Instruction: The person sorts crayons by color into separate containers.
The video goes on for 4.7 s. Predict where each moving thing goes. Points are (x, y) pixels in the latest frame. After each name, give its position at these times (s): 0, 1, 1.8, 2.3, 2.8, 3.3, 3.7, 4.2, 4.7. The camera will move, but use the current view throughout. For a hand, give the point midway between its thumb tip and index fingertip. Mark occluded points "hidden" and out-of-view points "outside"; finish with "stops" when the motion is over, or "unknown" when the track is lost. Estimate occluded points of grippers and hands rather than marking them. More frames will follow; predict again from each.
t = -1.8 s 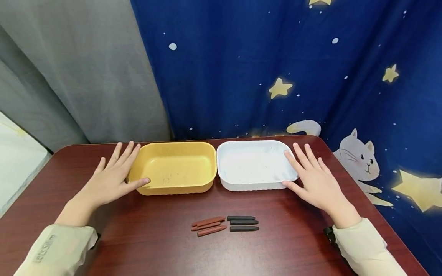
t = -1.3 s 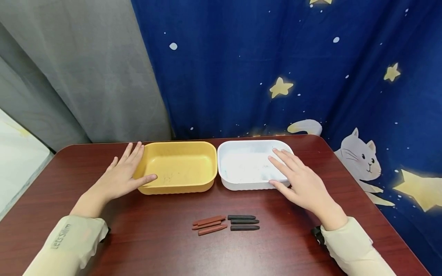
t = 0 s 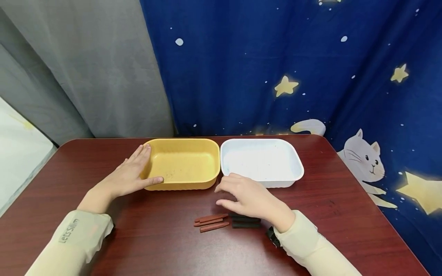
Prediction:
brown crayon: (211, 217) (209, 218) (209, 218) (206, 209) (197, 185) (190, 168) (184, 163) (181, 165) (183, 169)
right hand: (212, 199) (207, 220) (208, 219) (202, 211) (194, 187) (186, 171) (179, 166) stops

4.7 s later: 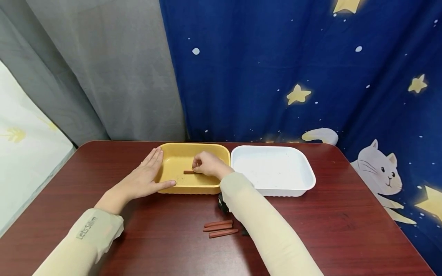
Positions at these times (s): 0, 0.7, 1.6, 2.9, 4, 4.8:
brown crayon: (218, 223) (218, 223) (218, 223) (218, 225) (219, 221) (207, 209)
right hand: (189, 171) (200, 164) (208, 199) (211, 228) (212, 224) (199, 211)

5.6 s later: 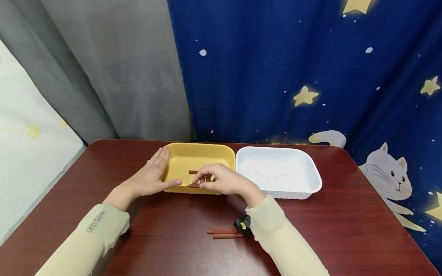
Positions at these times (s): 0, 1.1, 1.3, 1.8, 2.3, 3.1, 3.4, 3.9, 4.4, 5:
brown crayon: (200, 186) (198, 167) (199, 167) (202, 168) stops
right hand: (192, 186) (191, 168) (191, 168) (194, 169) (194, 168) (195, 163) (200, 165) (213, 175) (224, 199) (220, 226)

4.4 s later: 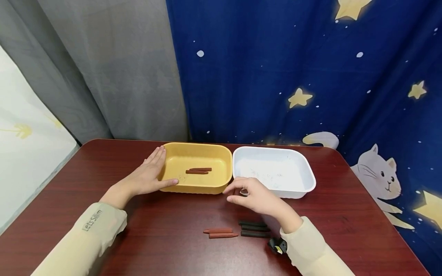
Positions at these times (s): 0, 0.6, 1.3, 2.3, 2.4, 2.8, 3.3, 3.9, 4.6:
brown crayon: (218, 231) (218, 231) (217, 230) (213, 215) (211, 212) (202, 199) (196, 181) (190, 171) (191, 174)
right hand: (221, 198) (217, 224) (216, 232) (211, 216) (210, 214) (202, 201) (195, 183) (188, 173) (187, 174)

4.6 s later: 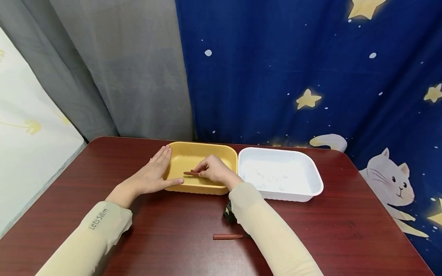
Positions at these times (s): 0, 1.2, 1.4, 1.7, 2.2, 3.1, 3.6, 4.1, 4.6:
brown crayon: (228, 237) (228, 237) (228, 237) (228, 237) (228, 237) (228, 237) (226, 237) (221, 233) (217, 214)
right hand: (192, 174) (200, 164) (205, 163) (216, 167) (232, 184) (228, 233) (224, 239) (220, 234) (214, 217)

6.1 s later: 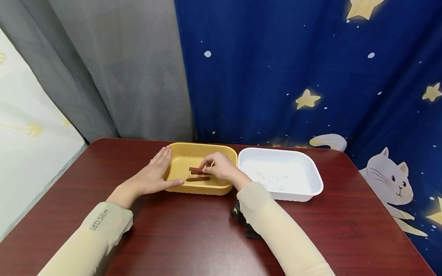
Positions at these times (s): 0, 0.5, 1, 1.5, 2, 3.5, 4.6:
right hand: (197, 171) (198, 174) (200, 176) (200, 174) (197, 169) (259, 179) (299, 172)

